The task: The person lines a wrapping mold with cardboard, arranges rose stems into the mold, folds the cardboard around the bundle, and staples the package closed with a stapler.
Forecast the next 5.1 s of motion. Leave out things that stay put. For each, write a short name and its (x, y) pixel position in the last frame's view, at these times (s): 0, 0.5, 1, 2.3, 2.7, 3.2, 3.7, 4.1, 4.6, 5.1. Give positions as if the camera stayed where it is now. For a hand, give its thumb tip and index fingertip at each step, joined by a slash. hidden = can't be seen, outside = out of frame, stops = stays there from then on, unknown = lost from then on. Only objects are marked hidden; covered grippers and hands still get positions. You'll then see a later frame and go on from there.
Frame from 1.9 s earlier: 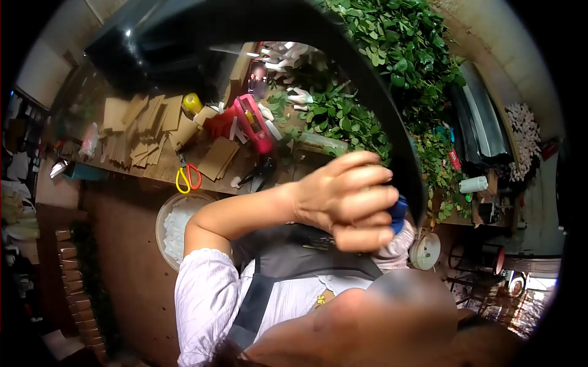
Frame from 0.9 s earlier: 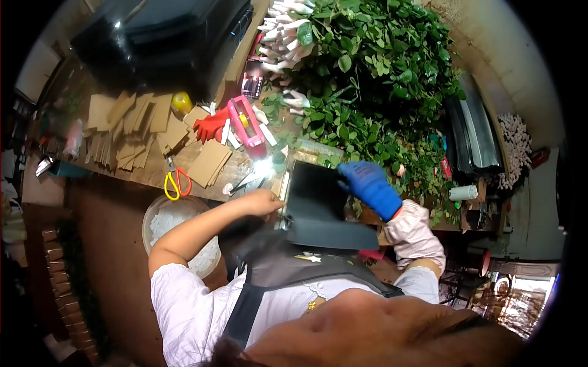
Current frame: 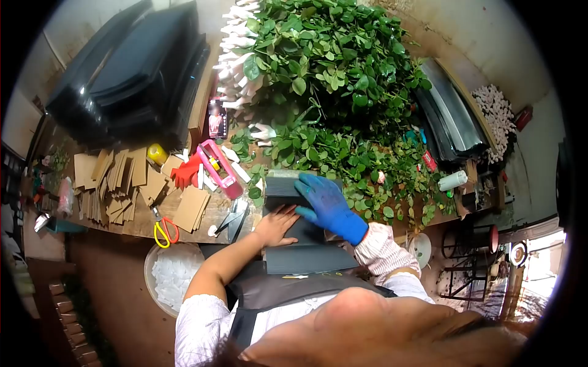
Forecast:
black corrugated wrapping sheet: (303, 225) (306, 200) (308, 197) (304, 218) (308, 217) (307, 220) stops
small brown cardboard piece: (191, 208) (191, 208) (187, 217) (285, 224) stops
leafy rose stem: hidden hidden hidden hidden hidden (316, 57) (314, 77) (324, 162) (315, 165) hidden
leafy rose stem: hidden hidden hidden hidden hidden hidden hidden hidden (315, 136) (318, 149)
left hand: (295, 239)/(297, 212) (294, 229)/(303, 213) (292, 232)/(299, 213) (280, 237)/(280, 230) (279, 242)/(291, 230) stops
right hand: (298, 208)/(297, 182) (239, 248)/(225, 229) (193, 213)/(190, 209) (292, 233)/(301, 229) (296, 259)/(286, 247) (333, 79)/(336, 42) (347, 92)/(346, 86) (349, 171)/(349, 161) (335, 128)/(338, 128) (342, 153)/(347, 151)

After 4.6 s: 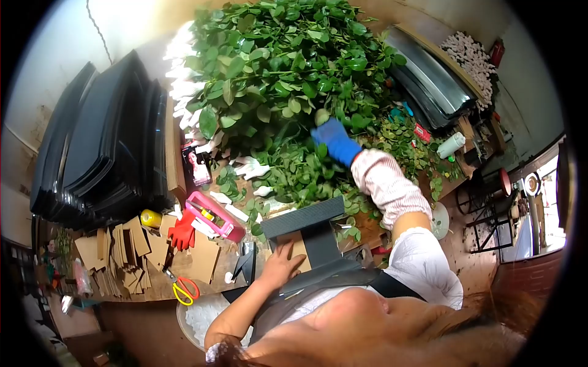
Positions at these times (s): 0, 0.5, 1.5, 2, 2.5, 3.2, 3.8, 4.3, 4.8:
leafy rose stem: (299, 151) (305, 167) (308, 186) hidden hidden hidden hidden hidden hidden
leafy rose stem: hidden hidden hidden (270, 150) (310, 149) hidden hidden hidden hidden
leafy rose stem: hidden hidden hidden hidden hidden (251, 121) (329, 248) (334, 249) (337, 247)
bunch of leafy roses: hidden hidden hidden hidden hidden hidden hidden (299, 54) (281, 54)
right hand: (316, 137)/(319, 135) (331, 164)/(336, 160) (335, 173)/(332, 167) (306, 121)/(285, 110) (364, 134)/(349, 123) (293, 109)/(286, 101) (360, 243)/(357, 237) (317, 124)/(315, 97) (308, 67)/(302, 63)

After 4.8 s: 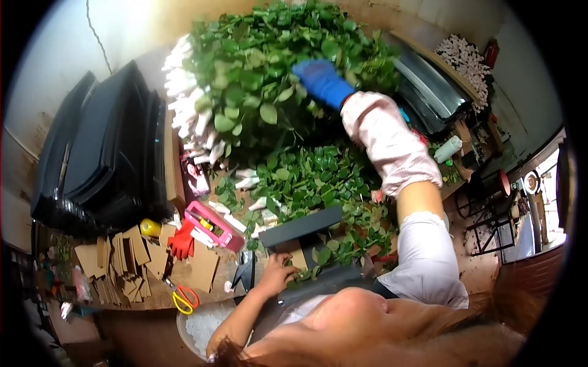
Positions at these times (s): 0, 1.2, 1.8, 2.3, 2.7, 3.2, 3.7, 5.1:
bunch of leafy roses: (276, 64) (265, 46) (309, 36) (293, 138) stops
leafy rose stem: hidden hidden hidden hidden hidden (289, 132) (321, 136) (330, 265)
left hand: (293, 279)/(299, 270) (290, 275)/(297, 270) (292, 279)/(298, 270) (292, 280)/(300, 270) (291, 279)/(300, 270) (295, 272)/(295, 259) (304, 273)/(304, 268) (299, 282)/(302, 274)
right hand: (302, 76)/(297, 73) (283, 40)/(279, 32) (361, 60)/(364, 42) (360, 219)/(355, 210) (341, 209)/(340, 197) (324, 138)/(314, 116) (381, 141)/(373, 119) (418, 188)/(417, 182)

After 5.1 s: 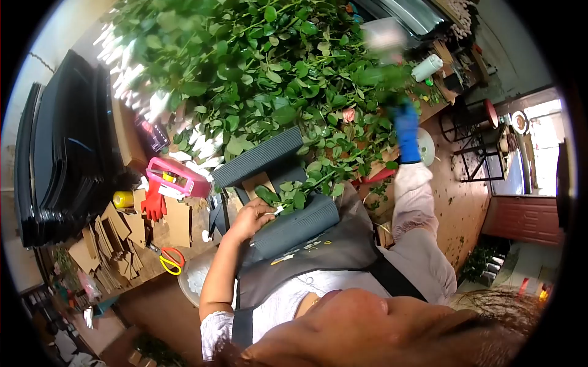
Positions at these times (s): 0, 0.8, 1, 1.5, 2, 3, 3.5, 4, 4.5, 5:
leafy rose stem: hidden (272, 103) (267, 98) (284, 82) (311, 182) (311, 185) hidden hidden hidden hidden
leafy rose stem: hidden hidden hidden hidden hidden (263, 121) (310, 174) (312, 174) hidden hidden
leafy rose stem: hidden hidden hidden hidden hidden hidden hidden (260, 111) (303, 155) (312, 180)
left hand: (272, 218)/(274, 209) (272, 218)/(272, 211) (272, 219)/(270, 211) (271, 216)/(270, 207) (273, 217)/(268, 199) (266, 208)/(264, 205) (268, 207)/(260, 190) (263, 198)/(259, 192) (259, 201)/(256, 194) (263, 199)/(254, 184)
right hand: (394, 105)/(392, 98) (312, 97)/(310, 88) (312, 86)/(305, 75) (374, 80)/(364, 65) (366, 141)/(355, 140) (339, 77)/(325, 62) (345, 149)/(337, 147) (308, 88)/(289, 81) (354, 119)/(335, 114) (327, 129)/(321, 122)

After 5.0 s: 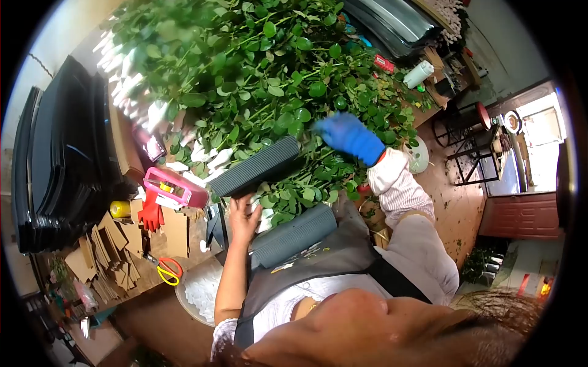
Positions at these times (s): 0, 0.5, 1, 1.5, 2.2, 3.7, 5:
leafy rose stem: hidden (263, 125) (248, 97) (295, 176) (286, 176) (289, 181) (286, 182)
white mesh bud sleeves: hidden hidden hidden (259, 209) (255, 215) (237, 224) (253, 246)
left hand: (260, 208)/(251, 194) (260, 207)/(247, 192) (260, 207)/(245, 193) (261, 208)/(256, 199) (243, 200)/(241, 204) (227, 214)/(231, 218) (253, 228)/(253, 228)
right hand: (322, 138)/(316, 131) (296, 101)/(292, 94) (325, 79)/(311, 67) (334, 167)/(331, 157) (272, 185)/(279, 177) (277, 198)/(280, 180) (282, 212)/(283, 209)

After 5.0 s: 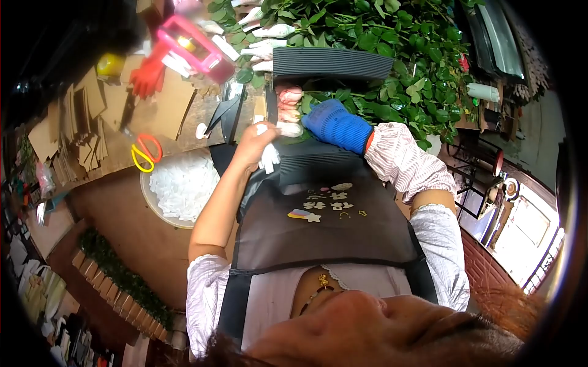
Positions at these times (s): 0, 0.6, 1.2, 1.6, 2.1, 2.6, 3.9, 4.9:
left hand: (278, 130)/(276, 131) (252, 133)/(243, 121) (292, 134)/(277, 95) (293, 124)/(281, 99) (295, 112)/(281, 99) (296, 101)/(280, 91) (119, 20)/(103, 21) (265, 98)/(233, 82)
right hand: (316, 127)/(317, 125) (298, 137)/(297, 128) (306, 119)/(306, 117) (307, 114)/(311, 106) (308, 99)/(305, 86) (308, 102)/(314, 95) (336, 131)/(329, 106) (369, 99)/(366, 98)

